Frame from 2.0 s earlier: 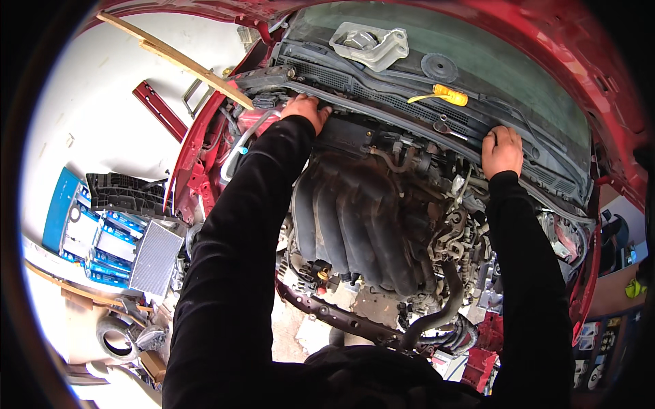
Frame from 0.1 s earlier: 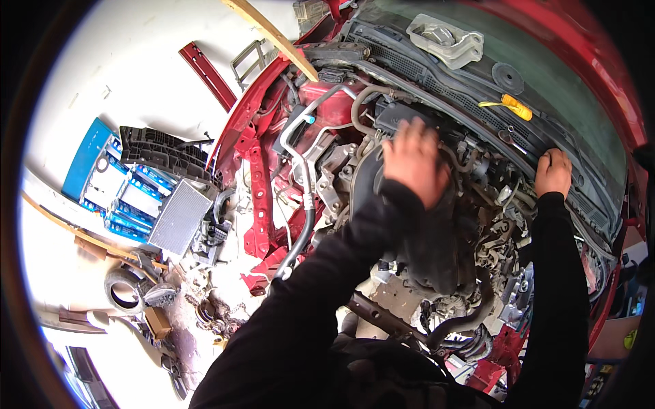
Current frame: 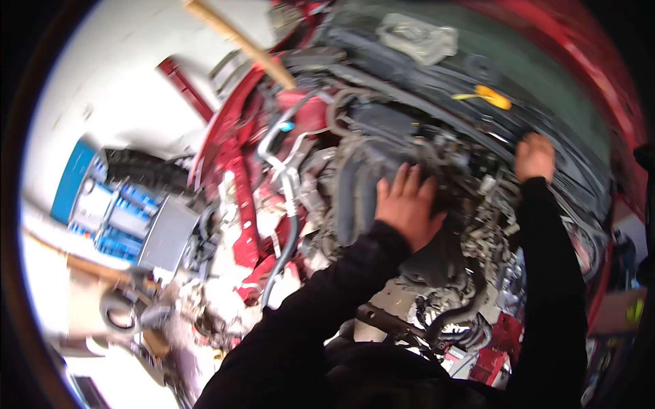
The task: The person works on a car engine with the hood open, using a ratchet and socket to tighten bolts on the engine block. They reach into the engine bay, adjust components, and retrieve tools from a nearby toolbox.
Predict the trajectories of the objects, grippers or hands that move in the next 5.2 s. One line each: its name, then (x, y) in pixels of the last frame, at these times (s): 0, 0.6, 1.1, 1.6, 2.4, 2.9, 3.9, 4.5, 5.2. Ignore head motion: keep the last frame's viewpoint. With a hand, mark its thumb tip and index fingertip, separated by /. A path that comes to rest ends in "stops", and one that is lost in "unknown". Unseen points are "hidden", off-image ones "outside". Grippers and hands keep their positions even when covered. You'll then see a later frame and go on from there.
left hand: (437, 209)/(424, 168) (422, 200)/(407, 161) (535, 343)/(549, 316) outside outside outside outside outside outside
right hand: (524, 140)/(528, 139) (436, 373)/(447, 365) outside outside outside outside outside outside outside

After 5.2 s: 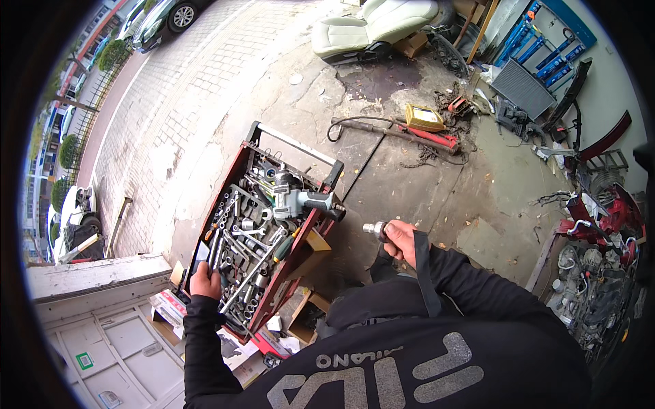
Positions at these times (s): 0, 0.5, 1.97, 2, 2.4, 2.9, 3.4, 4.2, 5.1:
ratchet wrench with dark green grip: (390, 235) (436, 224) (566, 138) (571, 142) (618, 212) (627, 216) (627, 200) hidden hidden
steel socket extension bar: (216, 253) (417, 197) (541, 102) (546, 105) (596, 174) (603, 191) (601, 191) (636, 258) (644, 253)
short steel socket: (369, 228) (426, 218) hidden hidden (583, 131) (599, 160) (594, 171) (632, 245) (636, 239)
left hand: (216, 269)/(211, 272) (423, 235)/(415, 217) (540, 86)/(544, 95) (547, 88)/(551, 98) (585, 142)/(586, 136) (598, 164)/(604, 164) (593, 169)/(595, 174) (614, 204)/(616, 209) (607, 199)/(608, 202)
right hand: (387, 223)/(382, 240) (443, 212)/(429, 226) (566, 130)/(571, 129) (571, 131)/(576, 132) (607, 203)/(608, 206) (616, 211)/(617, 216) (618, 191)/(622, 198) (641, 268)/(641, 276) unknown

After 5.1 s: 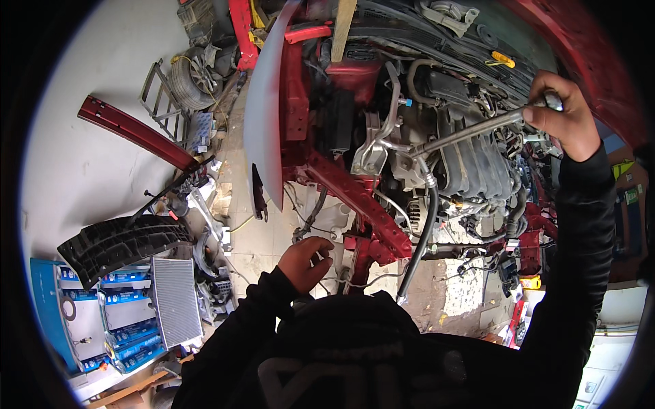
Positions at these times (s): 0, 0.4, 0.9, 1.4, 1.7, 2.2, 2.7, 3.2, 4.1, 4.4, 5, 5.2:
ratchet wrench with dark green grip: (552, 102) (520, 98) (497, 90) (460, 66) (425, 92) (417, 107) (433, 136) (448, 167) (442, 173) (442, 178) (435, 126) (433, 129)
steel socket extension bar: (473, 131) (455, 128) (431, 130) (418, 109) (406, 123) (403, 127) (406, 129) (409, 130) (405, 130) (405, 131) hidden hidden
short steel socket: (417, 152) (407, 150) (384, 157) (390, 136) hidden hidden hidden hidden hidden hidden hidden hidden
left hand: (329, 261)/(329, 248) (333, 264)/(333, 250) (321, 269)/(320, 256) (320, 271)/(320, 258) (313, 274)/(313, 261) (316, 272)/(316, 260) (318, 273)/(318, 260) (325, 241)/(327, 226) (320, 134)/(325, 126) (327, 138)/(327, 131) (370, 109)/(370, 100) (427, 98)/(429, 100)
right hand: (525, 115)/(536, 110) (496, 114)/(508, 107) (472, 108)/(487, 104) (443, 80)/(456, 75) (414, 111)/(422, 97) (407, 122)/(411, 99) (399, 125)/(415, 96) (414, 112)/(428, 130) (413, 120)/(431, 123) (416, 121)/(434, 126) (417, 127)/(432, 121) (405, 120)/(422, 118)

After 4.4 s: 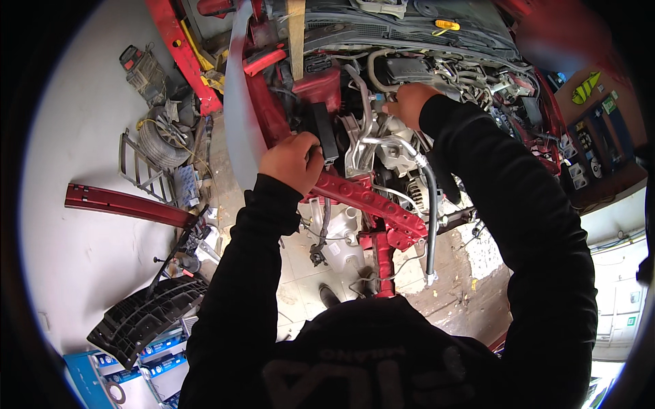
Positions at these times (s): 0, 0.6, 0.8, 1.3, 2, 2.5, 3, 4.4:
ratchet wrench with dark green grip: (430, 153) (408, 109) (407, 113) (405, 122) (414, 115) (408, 109) (429, 126) (398, 130)
left hand: (316, 152)/(313, 146) (346, 114)/(343, 106) (393, 87)/(394, 88) (385, 99)/(388, 100) (386, 100)/(390, 98) (389, 115)/(403, 97) (389, 115)/(407, 94) (384, 117)/(403, 97)
right hand: (390, 111)/(407, 109) (392, 115)/(404, 105) (379, 113)/(393, 106) (404, 122)/(405, 108) (417, 118)/(414, 107) (408, 112)/(408, 98) (432, 142)/(440, 134) (402, 145)/(410, 145)

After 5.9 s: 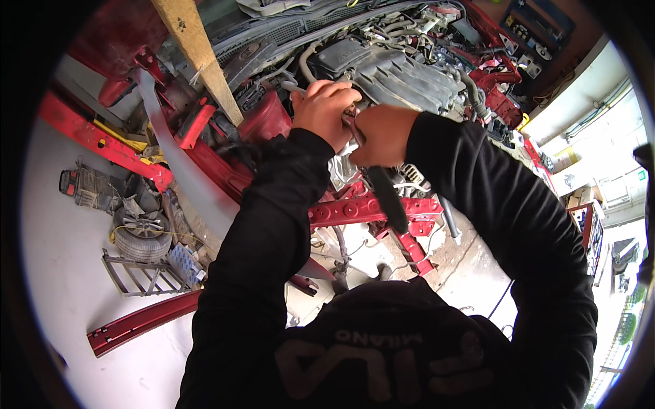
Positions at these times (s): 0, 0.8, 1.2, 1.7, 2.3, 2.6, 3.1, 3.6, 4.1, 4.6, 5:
ratchet wrench with dark green grip: (368, 158) (364, 116) (376, 118) (361, 130) (366, 132) (364, 125) (374, 109) (367, 122) (365, 118) (374, 110) (369, 117)
right hand: (381, 144)/(378, 139) (382, 130)/(384, 119) (385, 135)/(386, 122) (375, 147)/(379, 134) (379, 143)/(380, 137) (382, 139)/(381, 135) (385, 124)/(388, 114) (375, 142)/(378, 131) (384, 143)/(382, 130) (388, 123)/(389, 111) (377, 140)/(382, 125)

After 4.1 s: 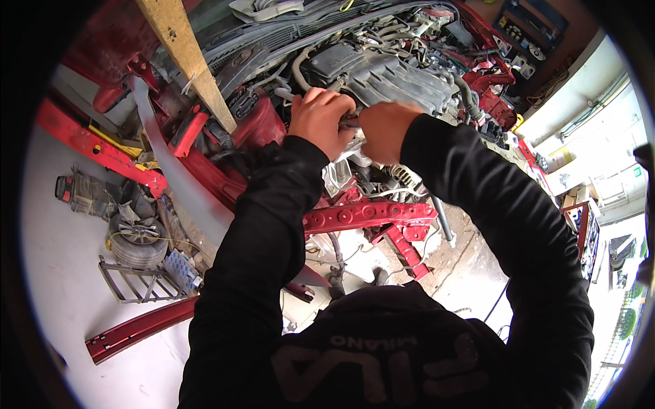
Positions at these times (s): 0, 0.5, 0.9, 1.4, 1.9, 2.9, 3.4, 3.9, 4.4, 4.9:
ratchet wrench with dark green grip: (358, 124) (367, 116) (362, 123) (363, 124) (384, 110) (387, 149) (391, 107) (401, 154) (391, 168) (401, 124)
left hand: (344, 126)/(348, 109) (347, 127)/(351, 111) (341, 125)/(349, 109) (349, 125)/(351, 109) (344, 123)/(350, 103) (346, 125)/(350, 111) (343, 121)/(343, 109) (373, 131)/(362, 128) (367, 131)/(355, 127) (373, 128)/(358, 122)
right hand: (377, 149)/(375, 135) (381, 128)/(382, 117) (370, 146)/(375, 131) (360, 138)/(375, 128) (396, 123)/(404, 113) (391, 184)/(404, 163) (411, 119)/(415, 107) (411, 178)/(408, 182) (393, 197)/(392, 189) (420, 149)/(424, 145)

